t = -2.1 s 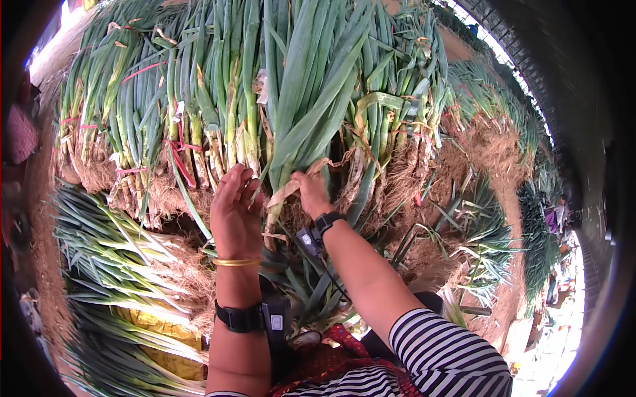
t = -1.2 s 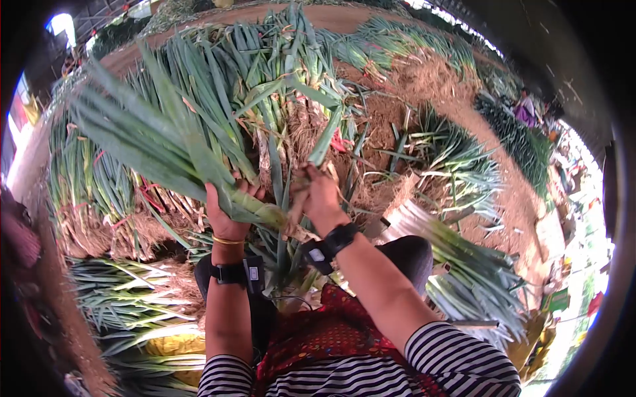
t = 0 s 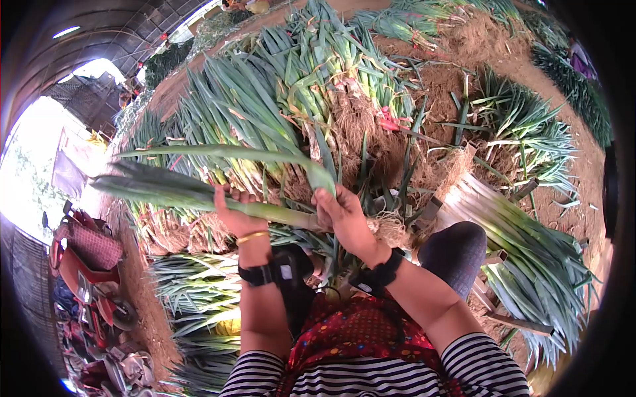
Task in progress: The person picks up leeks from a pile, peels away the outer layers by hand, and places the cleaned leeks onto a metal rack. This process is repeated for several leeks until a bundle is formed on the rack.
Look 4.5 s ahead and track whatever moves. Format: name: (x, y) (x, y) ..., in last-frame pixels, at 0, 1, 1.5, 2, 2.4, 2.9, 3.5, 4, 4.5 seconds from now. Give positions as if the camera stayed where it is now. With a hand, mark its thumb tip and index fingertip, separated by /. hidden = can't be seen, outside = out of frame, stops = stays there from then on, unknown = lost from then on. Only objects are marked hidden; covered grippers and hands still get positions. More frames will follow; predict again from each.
large leek with broad leaves: (238, 206) (215, 208) (174, 229) (227, 225) (229, 223) (204, 203) (170, 211) (178, 214) (180, 222)
long green leek leaf with sheath: (288, 159) (377, 333) (311, 247) hidden hidden hidden hidden hidden hidden
pale leek sheath strip: hidden hidden hidden hidden hidden (270, 239) (375, 241) (339, 218) (303, 196)
left hand: (215, 185)/(227, 185) (190, 190)/(203, 191) (168, 218)/(169, 211) (241, 223)/(218, 200) (243, 219)/(216, 199) (194, 186)/(189, 182) (155, 199)/(154, 184) (167, 201)/(164, 177) (167, 219)/(159, 179)
right hand: (323, 190)/(317, 201) (399, 332)/(395, 323) (368, 222)/(369, 200) (272, 228)/(261, 206) (276, 227)/(270, 216) (267, 249)/(266, 235) (389, 245)/(386, 239) (288, 241)/(283, 217) (313, 206)/(313, 216)

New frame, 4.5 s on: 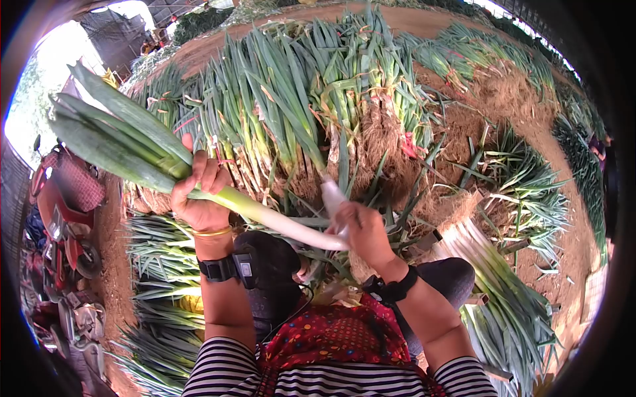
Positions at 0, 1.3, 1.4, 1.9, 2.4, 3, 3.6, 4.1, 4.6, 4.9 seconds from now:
large leek with broad leaves: (204, 189) (216, 184) (220, 179) (290, 186) (376, 191) (505, 251) (492, 287) (507, 287) (491, 294) (483, 296)
pale leek sheath strip: (333, 197) (357, 221) (357, 221) hidden hidden hidden hidden hidden hidden hidden
left hand: (190, 181)/(193, 133) (199, 180)/(236, 171) (207, 179)/(243, 155) (323, 186)/(317, 172) (390, 201)/(378, 197) (492, 245)/(495, 236) (461, 260)/(473, 261) (454, 259)/(464, 254) (437, 265)/(448, 256) (436, 267)/(446, 257)
right hand: (343, 210)/(338, 219) (319, 263)/(325, 257) (317, 270)/(320, 263) (365, 240)/(368, 216) (404, 214)/(409, 183) (522, 267)/(528, 230) (506, 327)/(513, 305) (515, 309)/(522, 288) (501, 320)/(508, 301) (490, 319)/(498, 301)

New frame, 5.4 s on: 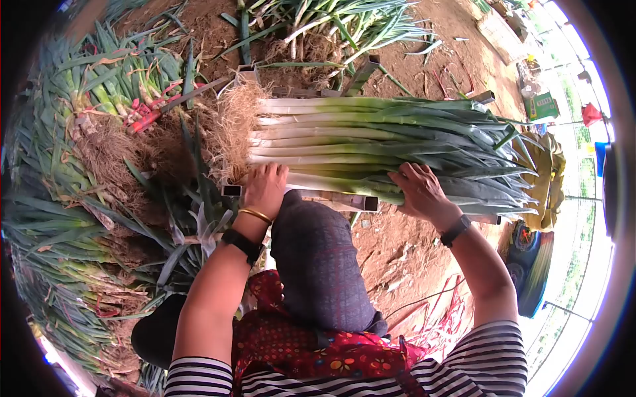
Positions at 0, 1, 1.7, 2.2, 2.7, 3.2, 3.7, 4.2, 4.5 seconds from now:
bunch of three peeled leeks: hidden hidden hidden (176, 376) (176, 376) (200, 391) outside outside outside
thin curved leek: hidden hidden hidden hidden hidden hidden hidden outside (158, 390)
left hand: (283, 183)/(282, 167) (277, 185)/(278, 169) (96, 269)/(89, 259) (178, 353)/(181, 358) (213, 349)/(225, 356) (218, 353)/(220, 352) (194, 385)/(193, 380) outside unknown
right hand: (398, 197)/(392, 173) (408, 210)/(428, 175) (113, 200)/(87, 163) (166, 310)/(158, 299) (174, 307)/(169, 296) (170, 326)/(165, 316) (171, 348)/(165, 335) (121, 358)/(114, 346) unknown

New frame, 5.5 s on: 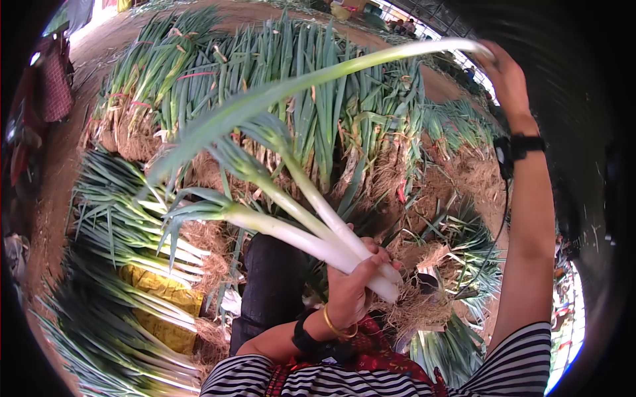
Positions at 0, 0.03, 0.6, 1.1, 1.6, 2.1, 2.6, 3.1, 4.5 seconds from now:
bunch of three peeled leeks: (266, 189) (266, 187) (394, 166) (502, 239) (497, 296) (502, 316) (498, 306) (471, 317) (477, 306)
thin curved leek: (333, 71) (336, 68) (380, 135) stops
left hand: (380, 260)/(356, 227) (380, 260)/(354, 226) (441, 290)/(436, 261) (465, 296)/(475, 288) (457, 278)/(468, 275) (480, 283)/(488, 283) (438, 291)/(446, 295) (431, 287)/(439, 290) (419, 286)/(419, 284)
right hand: (478, 59)/(479, 48) (491, 71)/(494, 61) (440, 160)/(409, 162) (563, 245)/(544, 211) (496, 292)/(493, 265) (515, 302)/(506, 289) (484, 342)/(475, 336) (462, 345)/(458, 342) (450, 329)/(452, 324)

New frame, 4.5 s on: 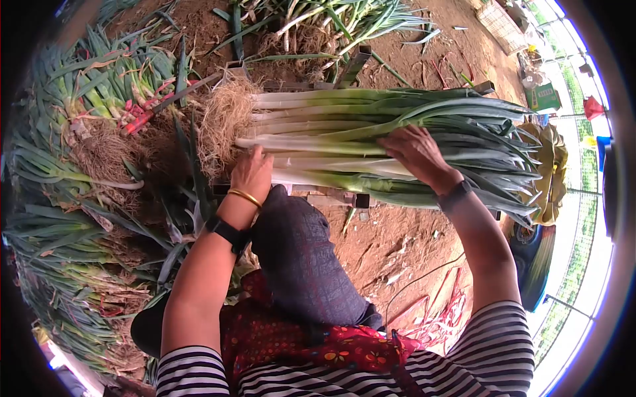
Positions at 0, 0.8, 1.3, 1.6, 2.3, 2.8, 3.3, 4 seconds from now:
bunch of three peeled leeks: (373, 147) (373, 150) (366, 147) (358, 139) hidden hidden hidden hidden
left hand: (270, 164)/(269, 156) (274, 155)/(275, 135) (277, 152)/(273, 141) (265, 159)/(261, 142) (223, 351)/(224, 352) (218, 340)/(232, 349) (215, 339)/(222, 340) (217, 338)/(217, 336)
right hand: (392, 151)/(386, 138) (393, 142)/(391, 134) (419, 145)/(421, 140) (426, 135)/(424, 129) (189, 250)/(196, 234) (156, 288)/(156, 270) (137, 299)/(139, 282) (158, 303)/(159, 287)

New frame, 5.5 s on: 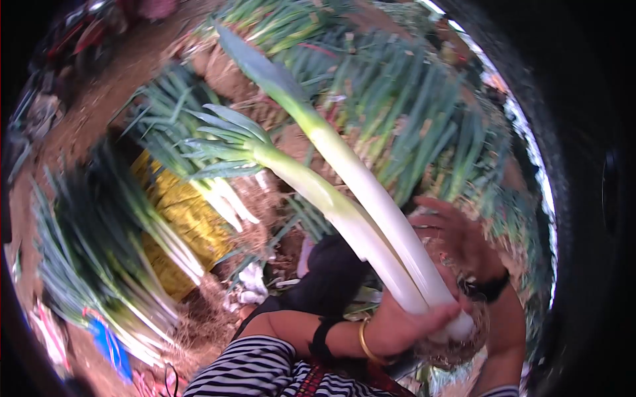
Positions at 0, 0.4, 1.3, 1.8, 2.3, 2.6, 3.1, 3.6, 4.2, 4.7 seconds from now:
pair of peeled leeks: (298, 144) (542, 258) (437, 384) (430, 380) (429, 378) (421, 377) (407, 383) stops
single thick peeled leek: hidden hidden (415, 390) (415, 390) (418, 390) outside (441, 385) (436, 371) (433, 381) (442, 372)
left hand: (450, 311)/(438, 262) outside/(478, 385) (446, 336)/(451, 341) (436, 344)/(443, 338) (439, 340)/(447, 337) (432, 335)/(439, 337) (418, 356)/(427, 344) (431, 345)/(444, 341) (427, 338)/(440, 337) (425, 356)/(425, 345)
right hand: (453, 211)/(423, 208) (550, 262)/(517, 244) outside/(435, 392) (425, 393)/(430, 390) (421, 391)/(428, 388) outside (440, 390)/(445, 388) (431, 375)/(437, 371) outside (424, 385)/(433, 379)

